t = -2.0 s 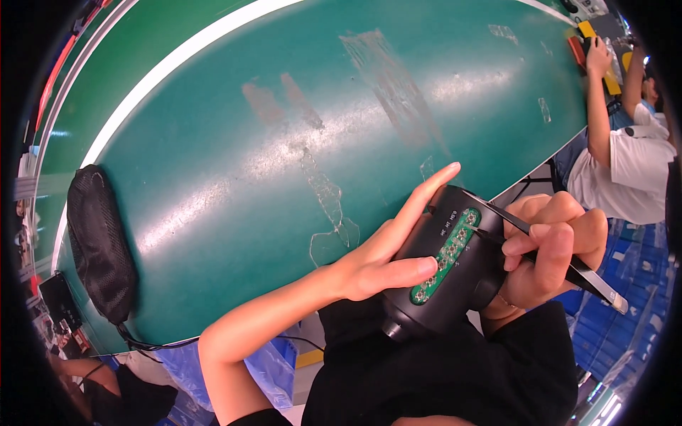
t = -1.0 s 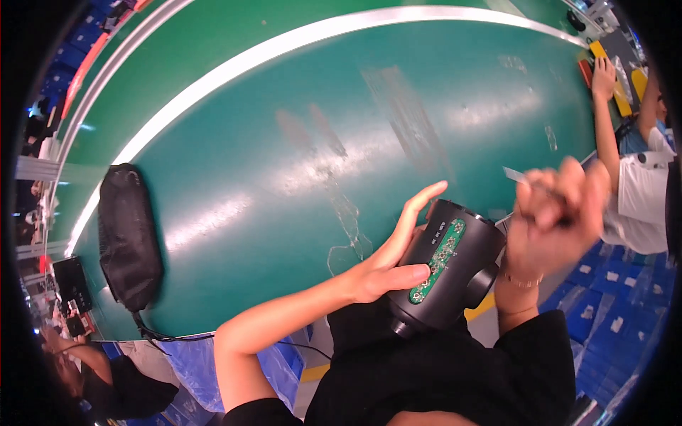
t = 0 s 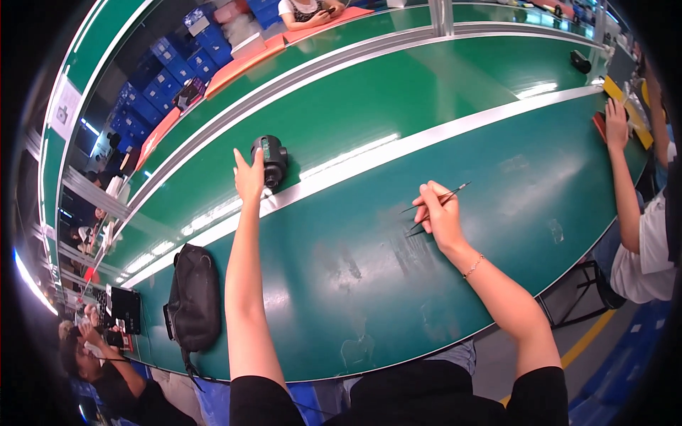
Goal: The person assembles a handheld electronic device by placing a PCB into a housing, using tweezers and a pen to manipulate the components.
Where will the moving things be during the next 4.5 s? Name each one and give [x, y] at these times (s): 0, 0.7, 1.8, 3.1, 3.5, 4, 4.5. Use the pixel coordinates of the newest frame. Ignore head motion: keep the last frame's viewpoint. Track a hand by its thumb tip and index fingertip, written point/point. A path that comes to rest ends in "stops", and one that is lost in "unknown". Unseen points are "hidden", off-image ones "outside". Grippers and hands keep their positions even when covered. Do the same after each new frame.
black cylindrical device housing with green PCB: [270, 161] [199, 201] stops
black metal tweezers: [439, 199] [436, 201] [436, 212] [426, 216] [430, 212] [429, 207] [432, 205]
left hand: [266, 153]/[242, 150] [417, 388]/[424, 380] [415, 384]/[430, 375] [418, 382]/[426, 374] [432, 393]/[451, 381] [461, 401]/[462, 395] [469, 400]/[469, 394]
right hand: [424, 186]/[423, 207] [435, 178]/[414, 199] [412, 208]/[430, 225] [415, 209]/[414, 223] [419, 203]/[417, 220] [418, 194]/[415, 211] [421, 192]/[417, 208]

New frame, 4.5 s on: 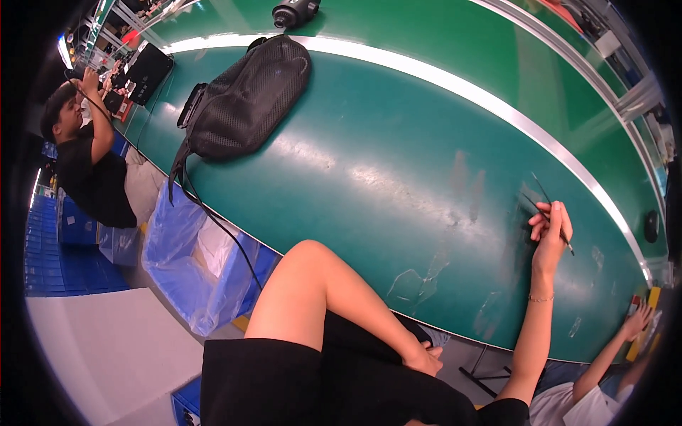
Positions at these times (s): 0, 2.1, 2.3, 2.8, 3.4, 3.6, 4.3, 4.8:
black cylindrical device housing with green PCB: hidden [616, 261] [616, 261] [616, 261] [620, 256] [612, 253] [444, 323] [436, 325]
black metal tweezers: [553, 219] [555, 217] [552, 221] [558, 228] [553, 281] [549, 303] [518, 390] [509, 355]
left hand: [412, 386]/[413, 380] [423, 365]/[429, 358] [424, 365]/[424, 360] [420, 352]/[422, 347] [459, 376]/[474, 380] [501, 321]/[524, 299] [450, 306]/[482, 272] [439, 318]/[479, 283]
right hand: [557, 203]/[539, 208] [561, 204]/[546, 204] [564, 208]/[545, 209] [572, 215]/[557, 195] [607, 265]/[624, 269] [594, 267]/[618, 262] [572, 408]/[557, 369] [560, 390]/[532, 347]

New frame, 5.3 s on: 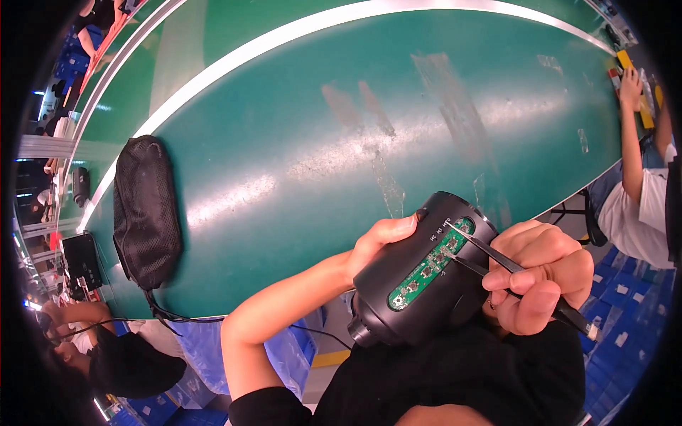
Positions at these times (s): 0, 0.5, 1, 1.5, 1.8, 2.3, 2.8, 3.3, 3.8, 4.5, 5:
black cylindrical device housing with green PCB: [423, 271] [431, 263] [443, 255] [447, 249] [452, 247] [459, 245] [462, 245] [411, 62] outside [77, 59] [77, 59]
black metal tweezers: [517, 278] [525, 265] [534, 264] [542, 251] [538, 247] [557, 241] [548, 240] [503, 58] [479, 60] [482, 64] [490, 67]
left hand: [412, 221]/[454, 223] [417, 217]/[454, 223] [428, 214]/[471, 207] [429, 213]/[479, 206] [436, 212]/[477, 200] [434, 208]/[484, 198] [432, 210]/[478, 189] [329, 53]/[365, 62] outside [450, 249]/[479, 221] [376, 325]/[387, 317]
right hand: [519, 310]/[526, 278] [524, 279]/[532, 264] [544, 286]/[539, 269] [559, 255]/[549, 244] [545, 248]/[542, 245] [577, 244]/[561, 236] [546, 237]/[538, 240] [490, 32]/[480, 48] [463, 35]/[454, 59] [468, 35]/[460, 59] [472, 39]/[464, 63]

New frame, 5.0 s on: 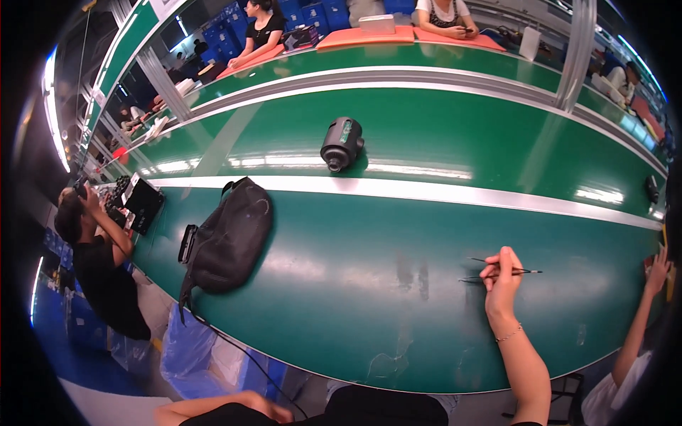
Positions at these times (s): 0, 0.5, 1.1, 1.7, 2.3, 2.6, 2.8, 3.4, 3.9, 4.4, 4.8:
black metal tweezers: [507, 271] [504, 270] [506, 271] [506, 268] [509, 275] [508, 277] [509, 278] [510, 278] [498, 276] [610, 223] hidden
left hand: [338, 405]/[348, 406] outside outside [395, 420]/[404, 418] [397, 404]/[399, 398] [400, 404]/[401, 396] [402, 404]/[406, 395] [400, 402]/[401, 395] [393, 404]/[400, 397] [386, 406]/[399, 404] [412, 411]/[438, 404]
right hand: [504, 246]/[491, 263] [505, 247]/[491, 263] [504, 247]/[492, 265] [502, 245]/[491, 261] [507, 251]/[498, 268] [507, 252]/[497, 271] [508, 254]/[499, 272] [509, 255]/[497, 275] [497, 256]/[482, 274] [600, 226]/[606, 216] [580, 258]/[601, 249]

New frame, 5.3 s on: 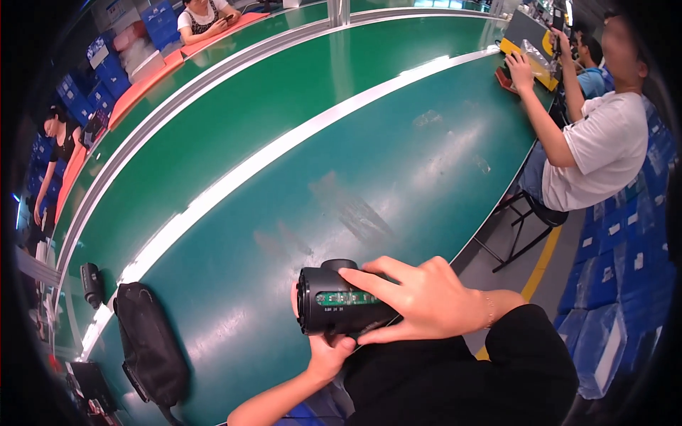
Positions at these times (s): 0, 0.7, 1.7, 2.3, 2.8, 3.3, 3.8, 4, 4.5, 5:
black cylindrical device housing with green PCB: [343, 299] [354, 342] [361, 345] [365, 346] [364, 349] [367, 348] [362, 346] [355, 345] [352, 343] [358, 344]
black metal tweezers: hidden [382, 321] [375, 326] [389, 322] [388, 323] [391, 313] [391, 312] [388, 318] [386, 308] [387, 312]
left hand: [345, 343]/[309, 293] [320, 302]/[377, 304] [326, 315]/[384, 313] [328, 318]/[382, 311] [327, 321]/[382, 312] [332, 322]/[383, 314] [327, 321]/[385, 307] [321, 319]/[384, 295] [318, 316]/[384, 294] [324, 320]/[384, 298]
right hand: [372, 330]/[355, 271] [372, 327]/[382, 306] [342, 333]/[369, 321] [360, 327]/[380, 318] [379, 325]/[397, 311] [371, 313]/[393, 300] [363, 314]/[388, 306] [362, 319]/[384, 310] [382, 302]/[397, 295] [358, 313]/[381, 303]

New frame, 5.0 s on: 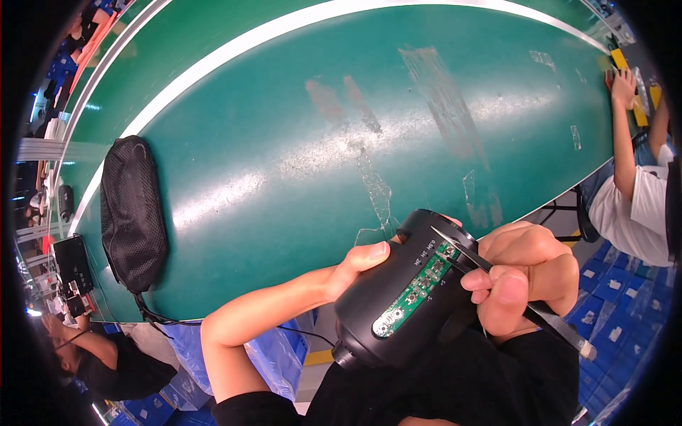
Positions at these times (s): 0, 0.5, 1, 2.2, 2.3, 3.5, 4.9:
black cylindrical device housing with green PCB: [406, 290] [406, 286] [406, 285] [390, 203] [378, 175] outside outside
black metal tweezers: [511, 294] [520, 292] [508, 299] [483, 48] [477, 53] [456, 57] [466, 59]
left hand: [386, 251]/[445, 234] [391, 241]/[453, 227] [391, 238]/[453, 227] [335, 174]/[382, 175] [313, 148]/[367, 146] [382, 168]/[389, 133] [409, 294]/[432, 284]
right hand: [471, 277]/[501, 272] [522, 289]/[529, 277] [481, 298]/[504, 287] [461, 26]/[453, 51] [458, 29]/[450, 53] [441, 36]/[430, 60] [448, 39]/[438, 64]

